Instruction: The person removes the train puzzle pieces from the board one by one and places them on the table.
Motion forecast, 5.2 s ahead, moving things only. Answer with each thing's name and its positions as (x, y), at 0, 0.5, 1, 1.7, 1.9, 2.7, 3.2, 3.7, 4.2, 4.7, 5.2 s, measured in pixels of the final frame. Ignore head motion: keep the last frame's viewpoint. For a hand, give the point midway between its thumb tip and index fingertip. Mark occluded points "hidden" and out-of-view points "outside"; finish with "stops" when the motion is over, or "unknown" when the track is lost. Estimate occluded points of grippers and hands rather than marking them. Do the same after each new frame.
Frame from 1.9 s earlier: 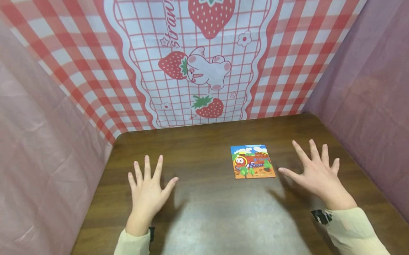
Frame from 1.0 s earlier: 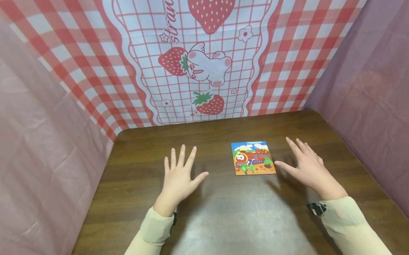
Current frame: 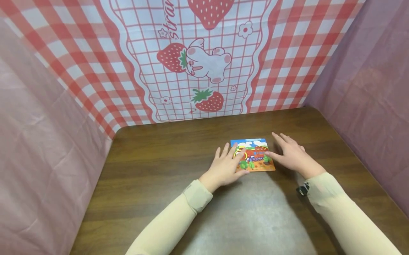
left hand: (250, 159) (258, 164) (256, 166) (254, 163) stops
right hand: (271, 142) (268, 141) (266, 142) (264, 144) (264, 144) (263, 145) (264, 142) stops

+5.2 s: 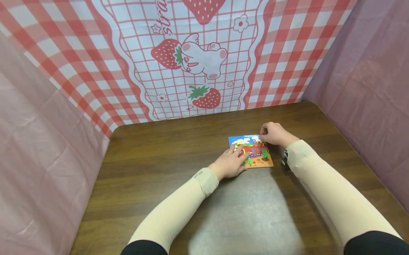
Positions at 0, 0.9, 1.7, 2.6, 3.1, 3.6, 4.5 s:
puzzle piece with white cloud and red train car: (258, 140) (258, 139) (274, 135) (301, 137) stops
right hand: (264, 136) (263, 138) (280, 133) (307, 134) (306, 133) (307, 133) (257, 142)

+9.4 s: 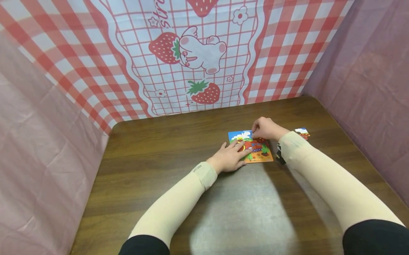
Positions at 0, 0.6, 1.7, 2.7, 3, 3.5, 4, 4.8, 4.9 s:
puzzle piece with blue sky and yellow tab: (247, 135) (248, 135) (276, 129) (288, 134) stops
right hand: (255, 135) (255, 134) (284, 128) (294, 132) (293, 133) (294, 134) (292, 133) (249, 135) (246, 137)

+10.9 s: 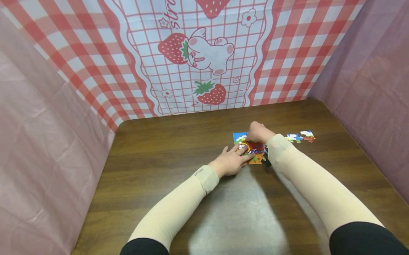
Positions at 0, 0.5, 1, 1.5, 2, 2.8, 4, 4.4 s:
puzzle piece with blue corner and cloud: (239, 137) (239, 137) (239, 137) (240, 137) (242, 136) (269, 132) (277, 139) (277, 139)
right hand: (252, 139) (251, 139) (249, 139) (248, 138) (250, 132) (275, 129) (285, 137) (285, 137)

